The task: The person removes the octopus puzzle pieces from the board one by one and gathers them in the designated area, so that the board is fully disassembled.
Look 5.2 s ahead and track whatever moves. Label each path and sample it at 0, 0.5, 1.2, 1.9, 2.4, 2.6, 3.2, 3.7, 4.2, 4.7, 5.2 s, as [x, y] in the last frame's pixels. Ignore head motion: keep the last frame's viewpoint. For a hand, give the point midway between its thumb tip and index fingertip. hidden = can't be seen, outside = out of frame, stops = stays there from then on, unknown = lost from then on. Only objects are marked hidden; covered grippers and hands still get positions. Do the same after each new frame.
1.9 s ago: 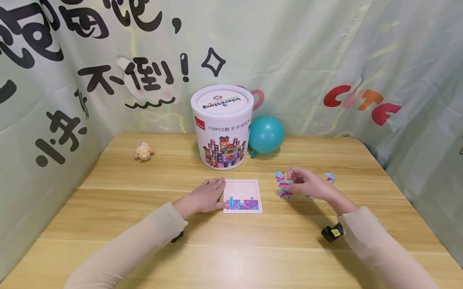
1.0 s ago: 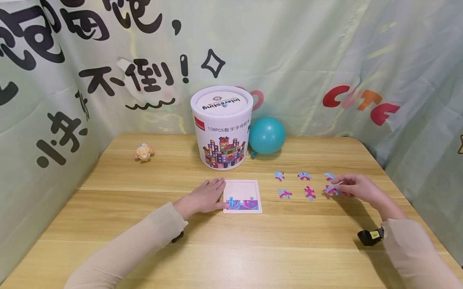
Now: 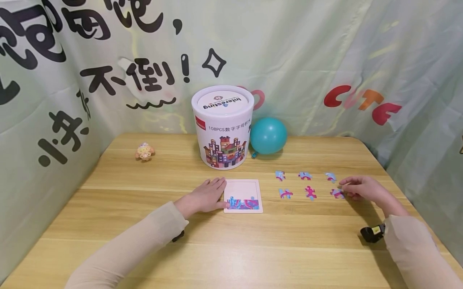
blue and purple corner puzzle piece: [234, 204] [234, 204] [234, 204] [234, 204] [232, 203] [232, 203] [231, 203] [232, 202] [234, 201] [266, 201] [288, 211]
right hand: [346, 187] [324, 177] [266, 189] [238, 201] [236, 203] [236, 203] [235, 202] [236, 201] [240, 197] [272, 197] [293, 207]

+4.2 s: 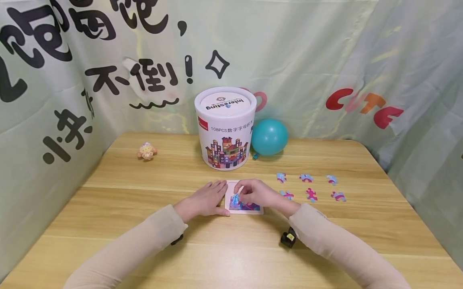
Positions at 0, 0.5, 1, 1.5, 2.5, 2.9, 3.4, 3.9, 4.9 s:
blue and purple corner puzzle piece: [235, 201] [267, 202] [289, 212] [291, 217] stops
purple, blue and pink edge puzzle piece: [245, 207] [245, 207] [245, 207] [245, 207] [245, 207] [245, 207] [244, 205] [244, 206] [286, 206]
right hand: [241, 197] [273, 198] [294, 208] [296, 213] [265, 202] [251, 204] [250, 207] [252, 203] [296, 204]

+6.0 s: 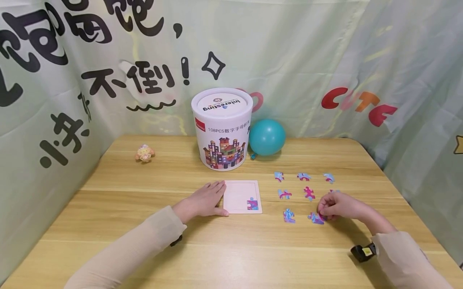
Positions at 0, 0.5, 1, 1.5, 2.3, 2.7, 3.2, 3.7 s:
purple and pink corner puzzle piece: [252, 205] [252, 205] [252, 205] [252, 205] [253, 204] [254, 203] [296, 197] hidden
right hand: [325, 213] [302, 201] [273, 197] [259, 202] [258, 199] [260, 198] [303, 192] unknown

